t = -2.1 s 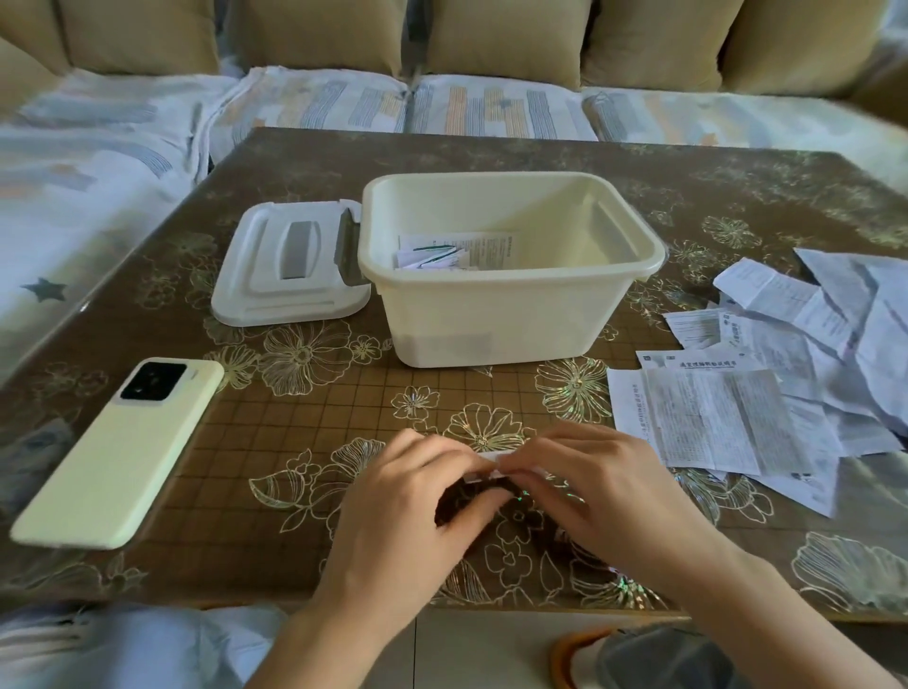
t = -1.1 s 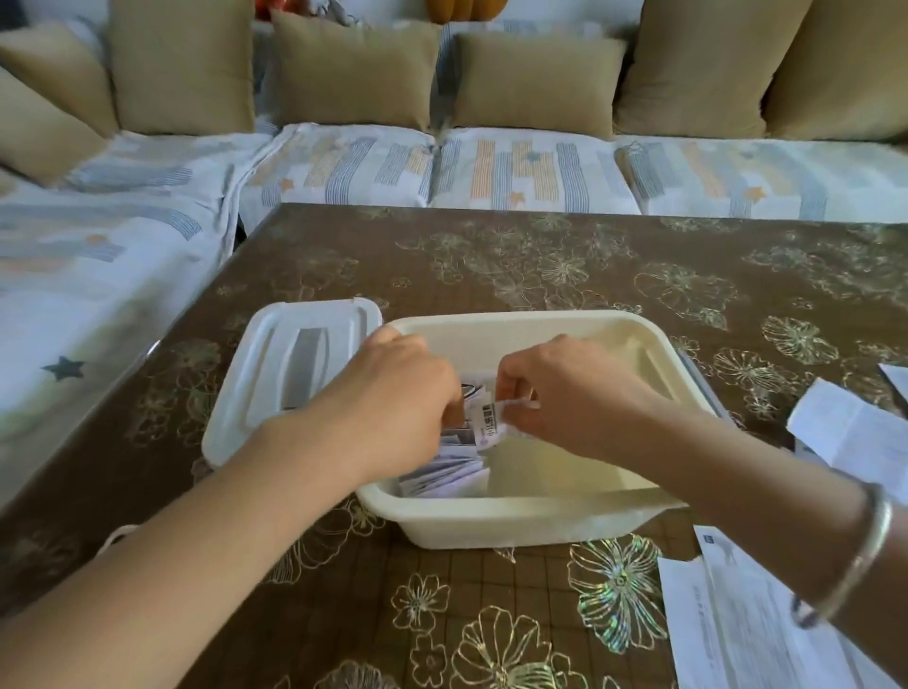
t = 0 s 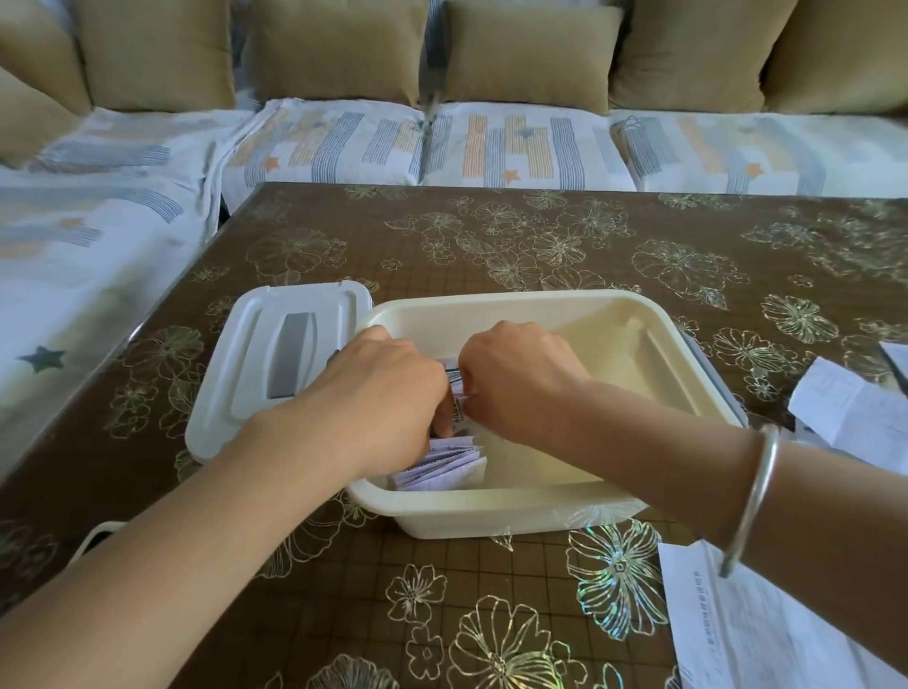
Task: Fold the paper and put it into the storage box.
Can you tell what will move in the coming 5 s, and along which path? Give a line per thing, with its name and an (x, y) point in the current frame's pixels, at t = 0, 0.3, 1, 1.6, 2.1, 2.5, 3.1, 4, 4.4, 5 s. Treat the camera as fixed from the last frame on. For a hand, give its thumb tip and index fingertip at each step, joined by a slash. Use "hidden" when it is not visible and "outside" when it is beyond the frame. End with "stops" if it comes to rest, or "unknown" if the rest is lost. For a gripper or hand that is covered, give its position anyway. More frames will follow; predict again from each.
folded white leaflet with bold black title: (463, 412) (460, 410) (427, 413) hidden hidden hidden hidden hidden hidden hidden
white leaflet with dense fine print: (752, 628) (752, 628) (752, 628) (752, 628) (773, 653) outside outside outside outside outside
left hand: (423, 405)/(453, 419) (424, 404)/(447, 417) (370, 333)/(427, 353) (555, 412)/(601, 405) (673, 648)/(719, 634) outside outside outside outside outside
right hand: (478, 379)/(467, 374) (476, 375)/(468, 367) (448, 401)/(438, 403) (739, 416)/(730, 410) outside/(738, 626) outside outside outside outside outside

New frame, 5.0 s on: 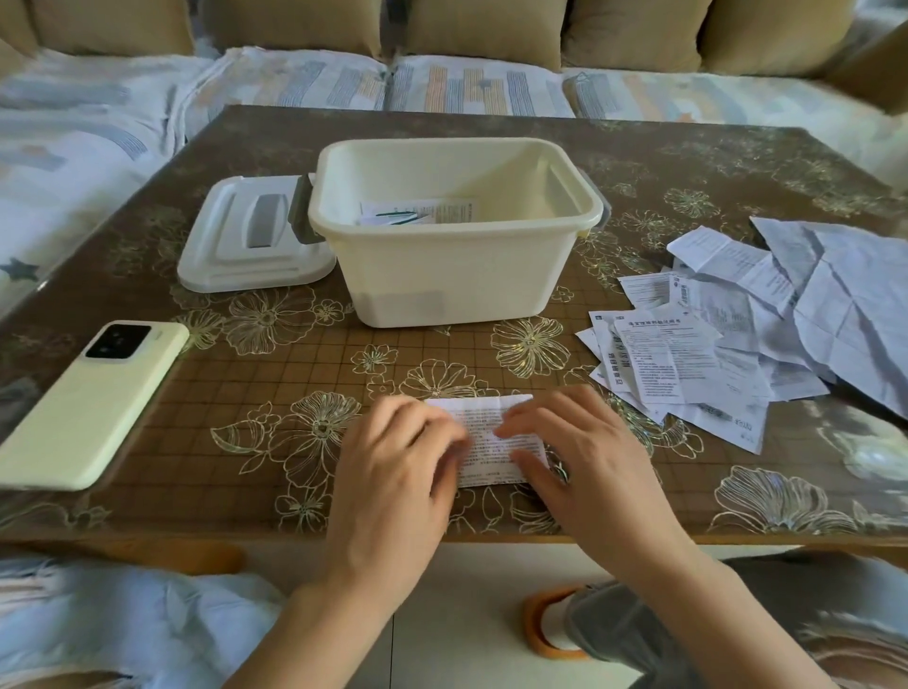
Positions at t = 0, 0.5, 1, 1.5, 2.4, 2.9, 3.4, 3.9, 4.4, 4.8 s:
white leaflet with dense fine print: (485, 439) (480, 424) (482, 420) (482, 420) (453, 422) (459, 426) (451, 316) (447, 239) (443, 246) (432, 247)
left hand: (456, 452)/(460, 431) (481, 465)/(470, 423) (461, 425)/(451, 378) (466, 416)/(466, 405) (478, 425)/(457, 369) (441, 435)/(438, 429) (415, 253)/(418, 270) (400, 190)/(433, 200) (386, 215)/(389, 220) (379, 215)/(394, 215)
right hand: (510, 451)/(503, 429) (516, 434)/(510, 422) (505, 424)/(510, 378) (473, 424)/(496, 370) (495, 419)/(470, 414) (478, 432)/(468, 431) (455, 291)/(458, 281) (457, 201)/(460, 202) (452, 208)/(450, 207) (447, 200)/(439, 198)

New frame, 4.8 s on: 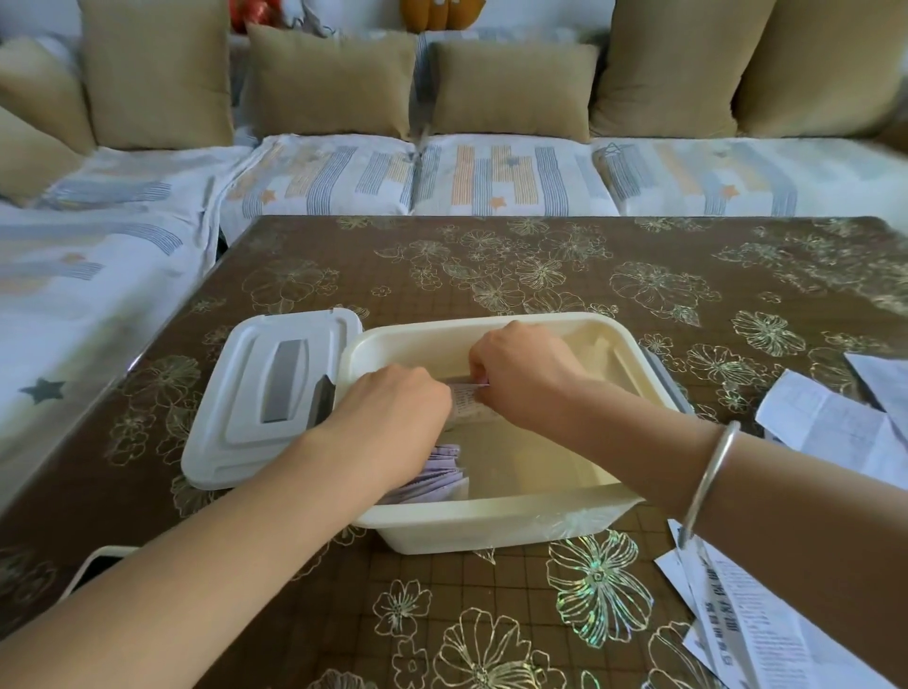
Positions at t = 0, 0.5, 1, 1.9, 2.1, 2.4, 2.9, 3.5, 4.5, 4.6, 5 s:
white leaflet with dense fine print: (467, 399) (460, 398) (454, 395) (438, 421) (432, 428) (433, 429) (429, 409) hidden hidden hidden hidden
small white leaflet with printed heading: (787, 636) (787, 636) (787, 636) (787, 636) (787, 636) (787, 636) (787, 636) (787, 636) (743, 679) outside outside
small off-white paper slip: hidden hidden hidden hidden hidden hidden hidden hidden (831, 653) (806, 658) (766, 609)
left hand: (408, 413)/(426, 433) (415, 419)/(424, 442) (420, 420)/(434, 423) (409, 397)/(412, 412) (404, 388)/(417, 400) (415, 384)/(416, 398) (397, 375)/(408, 392) (398, 378)/(416, 388) outside/(679, 670) outside/(618, 647) (562, 684)/(517, 561)
right hand: (487, 375)/(476, 366) (479, 370)/(471, 363) (480, 390)/(470, 384) (453, 399)/(449, 405) (447, 402)/(434, 407) (446, 404)/(425, 416) (453, 393)/(440, 399) (476, 421)/(474, 429) outside/(728, 614) outside/(687, 633) outside/(592, 647)

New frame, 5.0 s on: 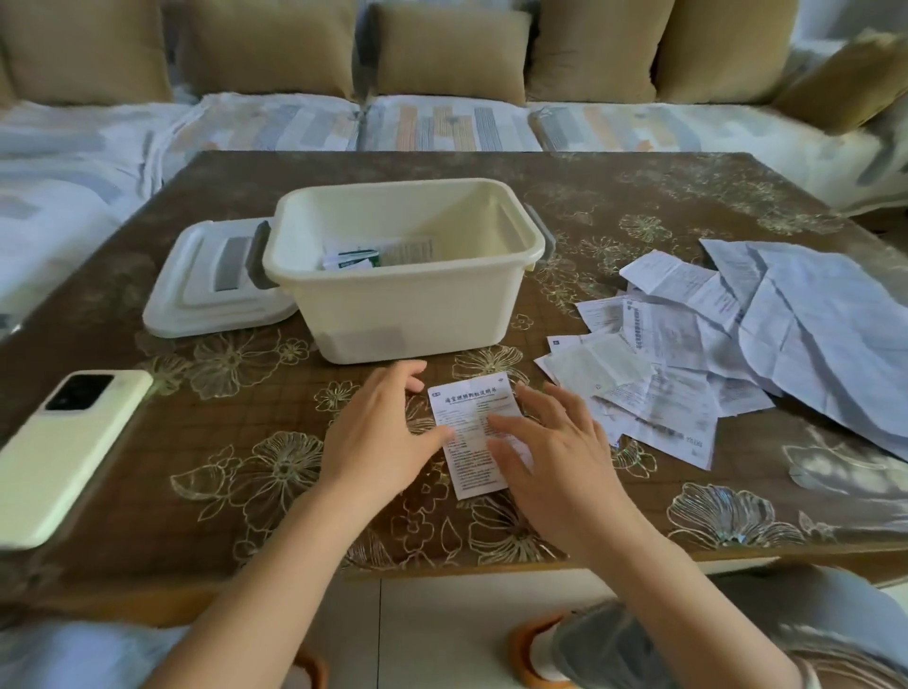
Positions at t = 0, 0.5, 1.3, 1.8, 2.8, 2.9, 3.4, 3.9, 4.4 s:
small white leaflet with printed heading: (480, 433) (489, 417) (452, 442) (446, 442) (455, 391) (453, 377) (439, 446) (431, 446) (421, 431)
left hand: (458, 425)/(426, 353) (457, 389)/(457, 383) (422, 451)/(416, 444) (417, 457)/(404, 406) (431, 441)/(396, 395) (423, 435)/(385, 388) (421, 454)/(420, 449) (421, 453)/(410, 415) (413, 434)/(426, 420)
right hand: (485, 429)/(480, 401) (506, 406)/(515, 335) (474, 442)/(482, 420) (466, 450)/(481, 400) (474, 397)/(484, 403) (478, 399)/(485, 391) (455, 447)/(456, 429) (449, 445)/(453, 409) (439, 438)/(446, 444)

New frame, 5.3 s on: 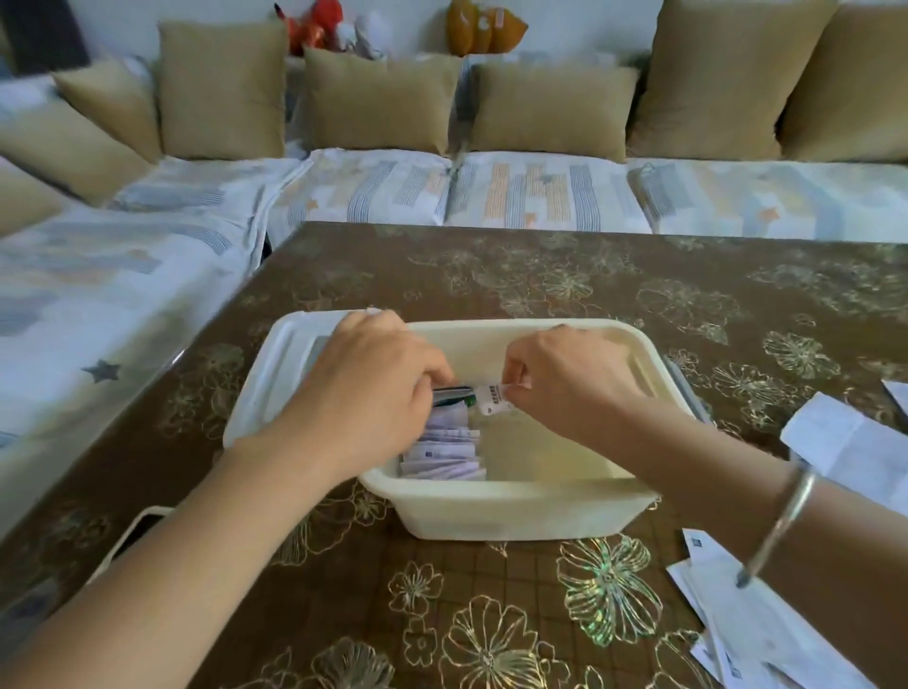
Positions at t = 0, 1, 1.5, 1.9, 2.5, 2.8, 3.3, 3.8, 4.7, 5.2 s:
small white leaflet with printed heading: (495, 398) (461, 415) (442, 403) hidden hidden hidden hidden hidden hidden hidden
small off-white paper slip: (752, 614) (752, 614) (752, 614) (752, 614) outside outside outside (555, 513) (477, 384) (475, 384)
left hand: (430, 362)/(466, 370) (428, 408)/(469, 425) (392, 367)/(442, 392) (521, 454)/(568, 455) outside outside/(566, 679) outside (485, 522)/(497, 508) (439, 384)/(463, 391) (433, 391)/(459, 399)
right hand: (511, 371)/(503, 376) (474, 379)/(461, 379) (461, 380)/(445, 380) (710, 411)/(691, 404) outside/(630, 648) outside/(602, 635) outside/(577, 680) (561, 515)/(559, 504) (499, 366)/(489, 365) (499, 365)/(487, 362)

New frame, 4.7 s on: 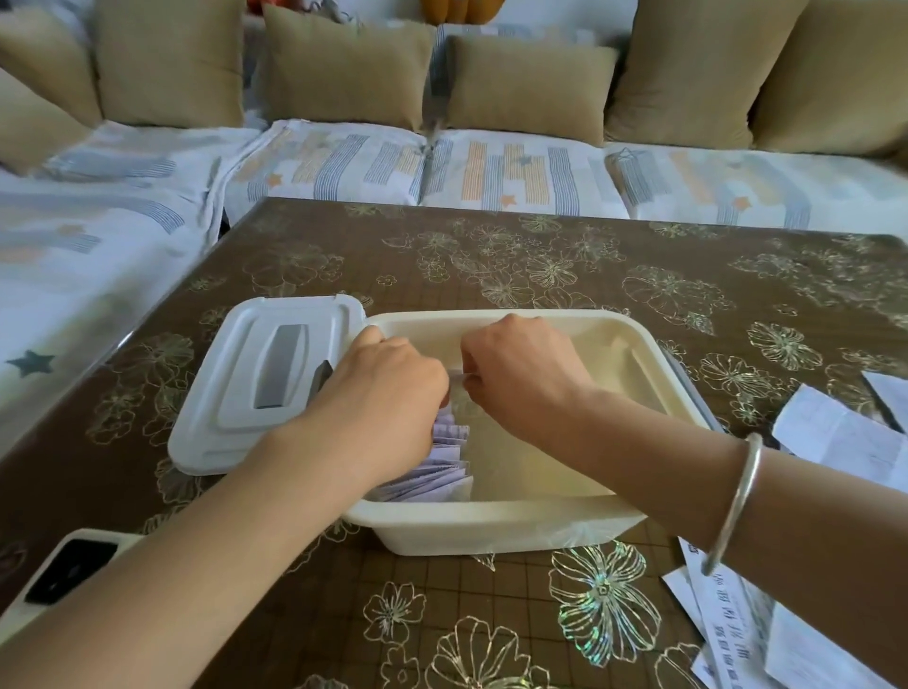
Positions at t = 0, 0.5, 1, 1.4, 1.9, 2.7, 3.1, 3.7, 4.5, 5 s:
small off-white paper slip: (460, 381) (457, 381) (455, 380) (440, 385) (421, 391) hidden hidden hidden hidden hidden
creased white printed leaflet: (823, 658) (823, 658) (823, 658) (823, 658) (823, 658) (817, 632) outside (628, 653) outside outside
white leaflet with large Chinese characters: (732, 625) (732, 625) (732, 625) (732, 625) (732, 625) (732, 625) outside outside (608, 642) (608, 642)
left hand: (418, 383)/(445, 389) (412, 390)/(441, 398) (414, 400)/(455, 410) (411, 393)/(439, 410) (354, 359)/(412, 385) (670, 681)/outside (552, 676)/(577, 656) outside outside outside
right hand: (484, 361)/(474, 359) (484, 360)/(471, 356) (478, 364)/(467, 359) (442, 388)/(444, 393) (437, 382)/(426, 377) outside/(794, 613) outside/(606, 680) (625, 681)/(659, 534) outside outside

